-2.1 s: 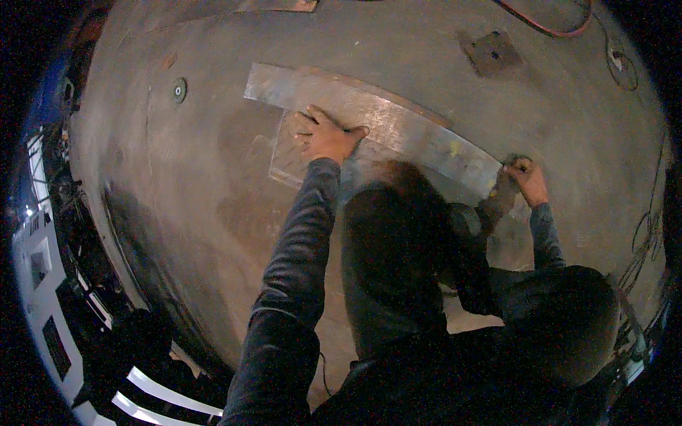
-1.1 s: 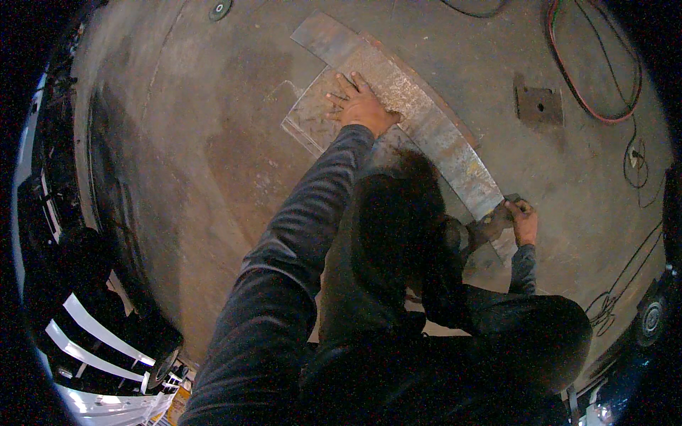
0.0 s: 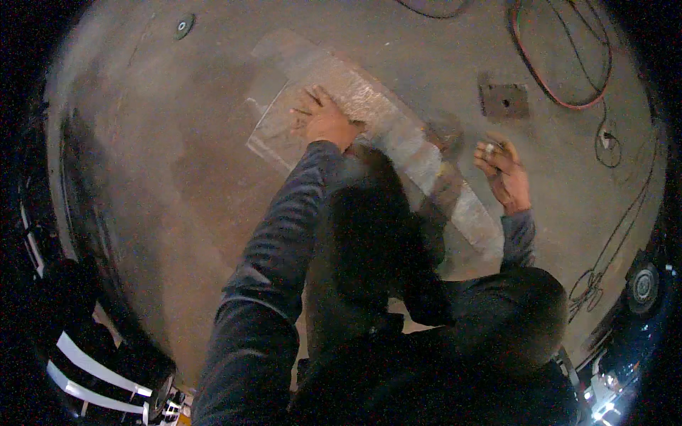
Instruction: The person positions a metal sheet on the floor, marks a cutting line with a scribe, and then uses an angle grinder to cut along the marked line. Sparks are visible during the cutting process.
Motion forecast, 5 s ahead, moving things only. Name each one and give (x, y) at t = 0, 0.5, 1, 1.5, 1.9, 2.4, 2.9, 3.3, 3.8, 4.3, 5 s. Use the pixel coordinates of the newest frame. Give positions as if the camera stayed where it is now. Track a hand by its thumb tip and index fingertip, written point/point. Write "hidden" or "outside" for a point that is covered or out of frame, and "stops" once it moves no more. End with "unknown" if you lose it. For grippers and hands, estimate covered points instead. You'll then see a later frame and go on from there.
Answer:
small white chalk marker: (489, 149) (382, 64) (338, 43) (323, 44) (369, 76) (490, 208) (495, 204) (494, 204) hidden hidden hidden
left hand: (366, 125)/(317, 87) (362, 125)/(317, 88) (354, 120)/(321, 89) (352, 117)/(323, 89) (357, 121)/(317, 89) (364, 127)/(315, 87) (366, 124)/(316, 84) (356, 131)/(320, 98) (341, 120)/(325, 116) (285, 175)/(283, 176) (297, 178)/(296, 175)
right hand: (491, 154)/(489, 139) (383, 67)/(379, 65) (338, 44)/(339, 38) (325, 46)/(325, 41) (377, 87)/(367, 78) (496, 207)/(497, 206) (495, 207)/(498, 203) (490, 203)/(494, 200) (494, 223)/(490, 216) (495, 203)/(496, 193) (463, 214)/(485, 194)

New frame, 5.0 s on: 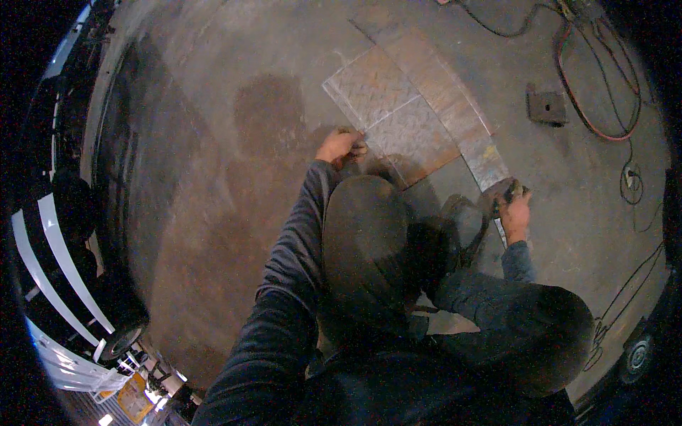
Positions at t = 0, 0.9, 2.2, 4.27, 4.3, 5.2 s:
long flat metal strip: (453, 112) (453, 108) (480, 137) (519, 164) (518, 162) (527, 130)
left hand: (362, 134)/(360, 135) (363, 138)/(359, 137) (354, 136)/(353, 140) (366, 141)/(369, 142) (366, 144)/(369, 144) (366, 168)/(368, 169)
right hand: (498, 197)/(518, 181) (487, 195)/(511, 168) (510, 233)/(510, 228) (503, 190)/(507, 178) (499, 182)/(503, 170) (483, 136)/(488, 131)

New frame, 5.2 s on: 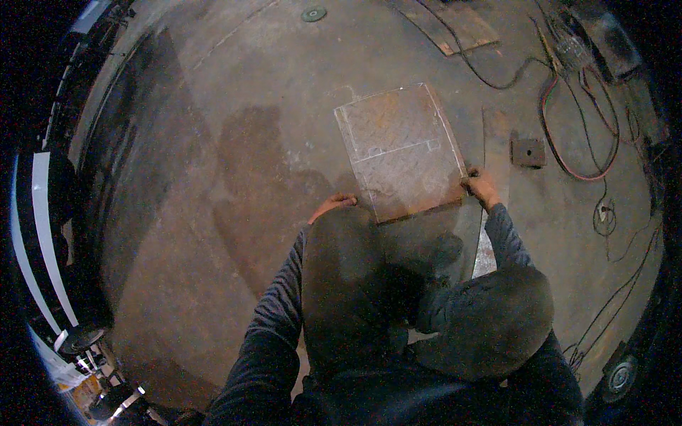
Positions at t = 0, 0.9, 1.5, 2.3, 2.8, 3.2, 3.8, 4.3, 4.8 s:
rusty square tread plate with chalk lines: (401, 151) (421, 139) (407, 97) (395, 87) (407, 75) (406, 56) (349, 27) (320, 17) (311, 25)
left hand: (355, 199)/(356, 201) (364, 152)/(375, 156) (354, 104)/(361, 98) (325, 100)/(334, 94) (336, 67)/(347, 63) (351, 40)/(360, 38) (312, 29)/(307, 31) (281, 22)/(283, 23) (263, 42)/(266, 41)
right hand: (465, 179)/(470, 175) (501, 94)/(484, 108) (485, 183)/(490, 187) (471, 187)/(475, 190) (474, 185)/(477, 188) (472, 182)/(475, 185) (479, 189)/(482, 192) (471, 147)/(468, 150) (443, 73)/(438, 74)

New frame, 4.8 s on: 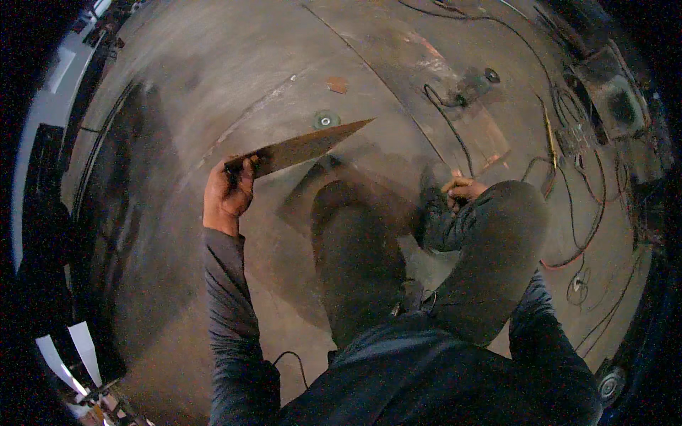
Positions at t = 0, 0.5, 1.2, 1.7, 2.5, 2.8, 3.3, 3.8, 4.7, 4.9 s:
rusty square tread plate with chalk lines: (296, 150) (304, 161) (303, 148) (311, 129) (319, 106) (316, 42) (365, 38) (382, 30) (396, 62) (390, 56)
teal corded angle grinder: (474, 87) (474, 87) (475, 89) (475, 91) (476, 92) (476, 90) (479, 85) (488, 84) (510, 16) (499, 14)
left hand: (238, 164)/(243, 163) (234, 176)/(247, 177) (242, 139)/(252, 146) (256, 126)/(262, 124) (267, 106)/(275, 116) (310, 45)/(306, 44) (367, 50)/(368, 55) (374, 34)/(376, 37) (391, 78)/(387, 77) (456, 37)/(449, 33)
right hand: (446, 192)/(440, 191) (464, 147)/(461, 149) (468, 94)/(459, 103) (461, 96)/(454, 105) (457, 102)/(450, 108) (459, 99)/(453, 106) (489, 96)/(474, 98) (500, 90)/(484, 95) (520, 33)/(494, 28) (510, 33)/(491, 29)

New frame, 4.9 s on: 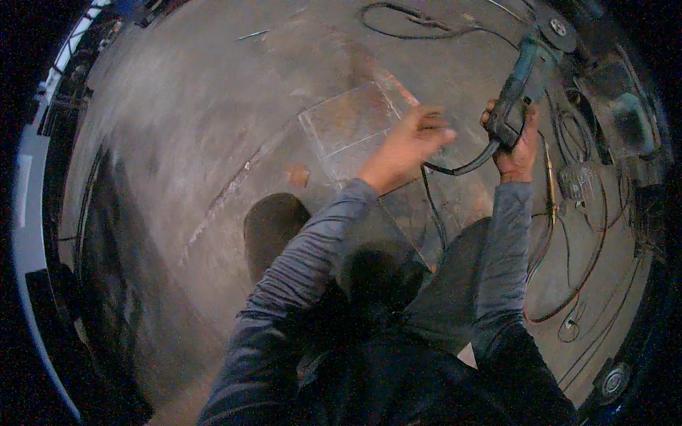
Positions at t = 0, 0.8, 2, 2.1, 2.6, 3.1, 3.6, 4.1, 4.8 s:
teal corded angle grinder: (525, 83) (501, 109) (482, 116) (485, 117) (487, 119) (495, 108) (499, 120) (506, 117) (493, 112)
left hand: (450, 137)/(440, 114) (483, 154)/(468, 123) (472, 137)/(466, 141) (474, 139)/(468, 136) (426, 105)/(416, 106) (302, 81)/(308, 88) (334, 63)/(343, 65) (432, 121)/(436, 105) (430, 161)/(436, 149)
right hand: (533, 109)/(505, 96) (518, 108)/(489, 106) (491, 106)/(475, 112) (491, 108)/(476, 113) (495, 99)/(481, 103) (508, 90)/(487, 90) (513, 99)/(493, 97) (517, 102)/(497, 105) (500, 98)/(486, 101)

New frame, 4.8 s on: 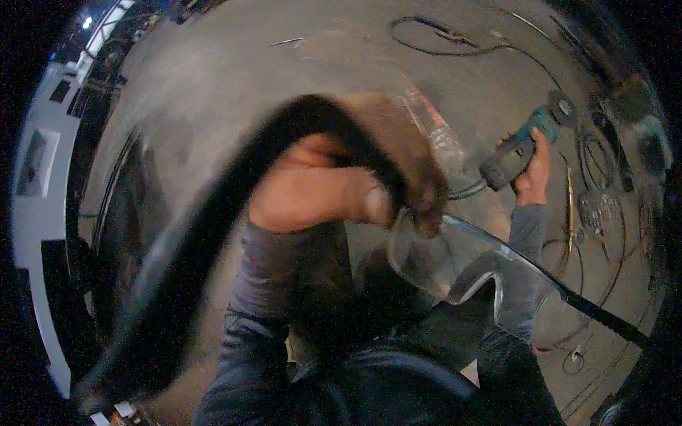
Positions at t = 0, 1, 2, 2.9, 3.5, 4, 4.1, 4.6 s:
rusty square tread plate with chalk lines: (351, 184) (351, 184) (351, 184) (351, 184) (378, 146) (371, 144) (371, 145) (377, 141)
teal corded angle grinder: (524, 144) (526, 128) (512, 145) (553, 162) (616, 280) (522, 217) (508, 215) (487, 234)
left hand: (377, 213)/(407, 191) (289, 379)/(340, 362) (281, 337)/(329, 321) (299, 128)/(300, 126) (341, 154)/(329, 155) (346, 160)/(333, 154) stops
right hand: (533, 127)/(517, 130) (523, 123)/(509, 126) (523, 120)/(504, 121) (554, 150)/(551, 148) (594, 276)/(612, 264) (505, 222)/(519, 215) (494, 221)/(508, 214) (476, 235)/(490, 225)

